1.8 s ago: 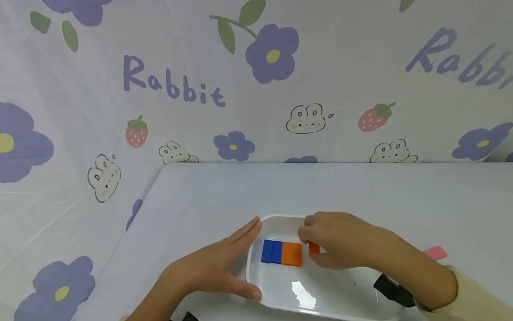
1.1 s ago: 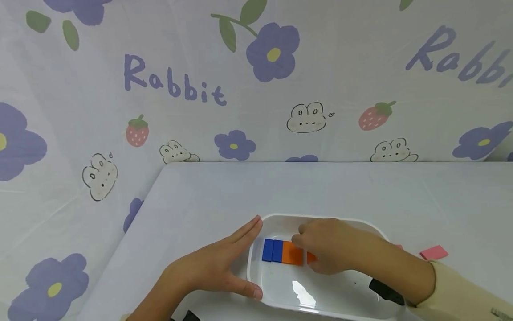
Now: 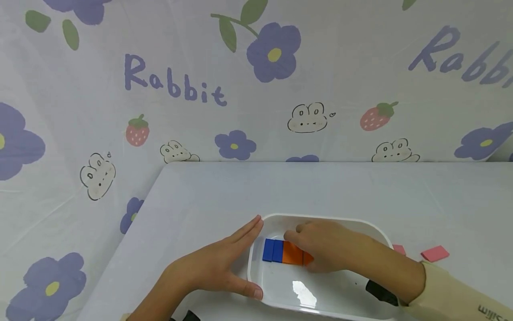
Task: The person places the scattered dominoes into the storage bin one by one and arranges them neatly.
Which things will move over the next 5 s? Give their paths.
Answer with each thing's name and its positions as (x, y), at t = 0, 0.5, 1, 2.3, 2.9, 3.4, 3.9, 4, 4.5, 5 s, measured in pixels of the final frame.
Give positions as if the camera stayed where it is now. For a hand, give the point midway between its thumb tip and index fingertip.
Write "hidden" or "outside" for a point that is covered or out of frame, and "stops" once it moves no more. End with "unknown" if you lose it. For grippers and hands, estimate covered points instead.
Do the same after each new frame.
right hand: (298, 250) (295, 250) (294, 250) (340, 225) (392, 243) (409, 268) (412, 273) (411, 274) (406, 272) (407, 272)

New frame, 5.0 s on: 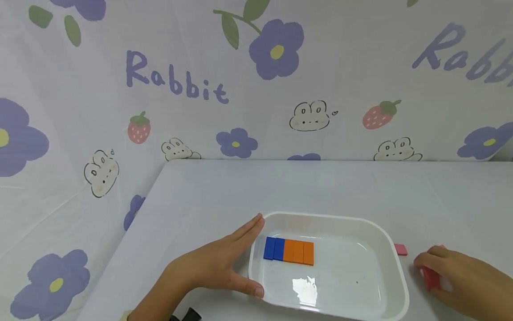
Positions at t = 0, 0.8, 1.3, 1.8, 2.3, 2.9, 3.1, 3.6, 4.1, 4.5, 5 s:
pink domino: (431, 278) (430, 266) (421, 256) (405, 248) (393, 243) (371, 241) (362, 239) (345, 235) (323, 239) (307, 249) (291, 265)
right hand: (409, 272) (412, 258) (400, 252) (391, 246) (379, 244) (360, 242) (352, 240) (336, 236) (316, 240) (303, 247) (288, 258)

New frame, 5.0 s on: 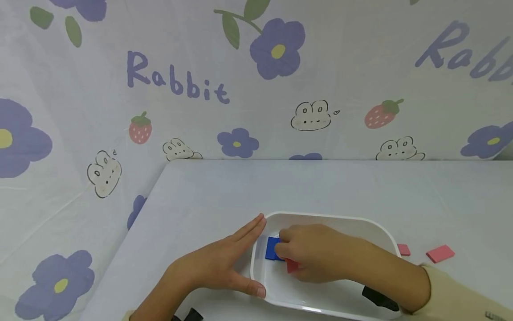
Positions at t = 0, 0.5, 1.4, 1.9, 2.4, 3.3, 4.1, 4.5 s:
pink domino: (293, 266) (285, 276) (275, 284) (271, 284) (271, 284) (269, 274) stops
right hand: (290, 258) (285, 267) (278, 275) (275, 275) (275, 276) (289, 272) (285, 276) (284, 274)

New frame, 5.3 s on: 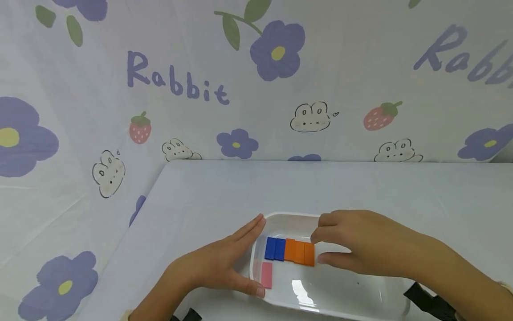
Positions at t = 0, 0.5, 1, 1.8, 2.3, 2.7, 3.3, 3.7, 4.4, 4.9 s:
right hand: (316, 248) (360, 240) (391, 240) (384, 248) (381, 245) (379, 247) (385, 247) (382, 248) (385, 253) (388, 250)

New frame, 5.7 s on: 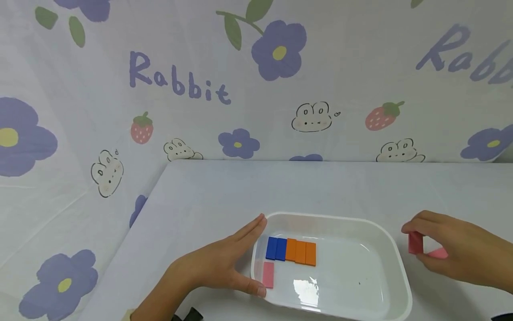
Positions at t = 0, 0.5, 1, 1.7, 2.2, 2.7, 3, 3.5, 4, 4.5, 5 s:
pink domino: (415, 243) (405, 237) (381, 236) (350, 237) (331, 241) (320, 247) (314, 254) (301, 266) (293, 277) (289, 284) (287, 284)
right hand: (400, 242) (390, 237) (369, 236) (342, 239) (325, 242) (316, 247) (311, 251) (297, 260) (290, 270) (289, 274) (288, 274)

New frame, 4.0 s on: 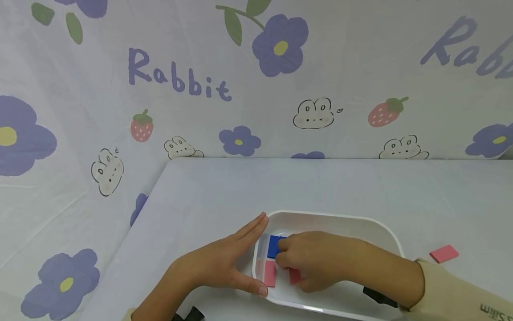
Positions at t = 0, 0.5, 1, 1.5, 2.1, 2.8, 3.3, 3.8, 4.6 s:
pink domino: (295, 276) (291, 283) (289, 284) (288, 283) (287, 283) (285, 279) (284, 279) (280, 279) (280, 276)
right hand: (293, 269) (291, 273) (290, 273) (291, 272) (291, 271) (285, 268) (285, 267) (283, 268) (286, 258)

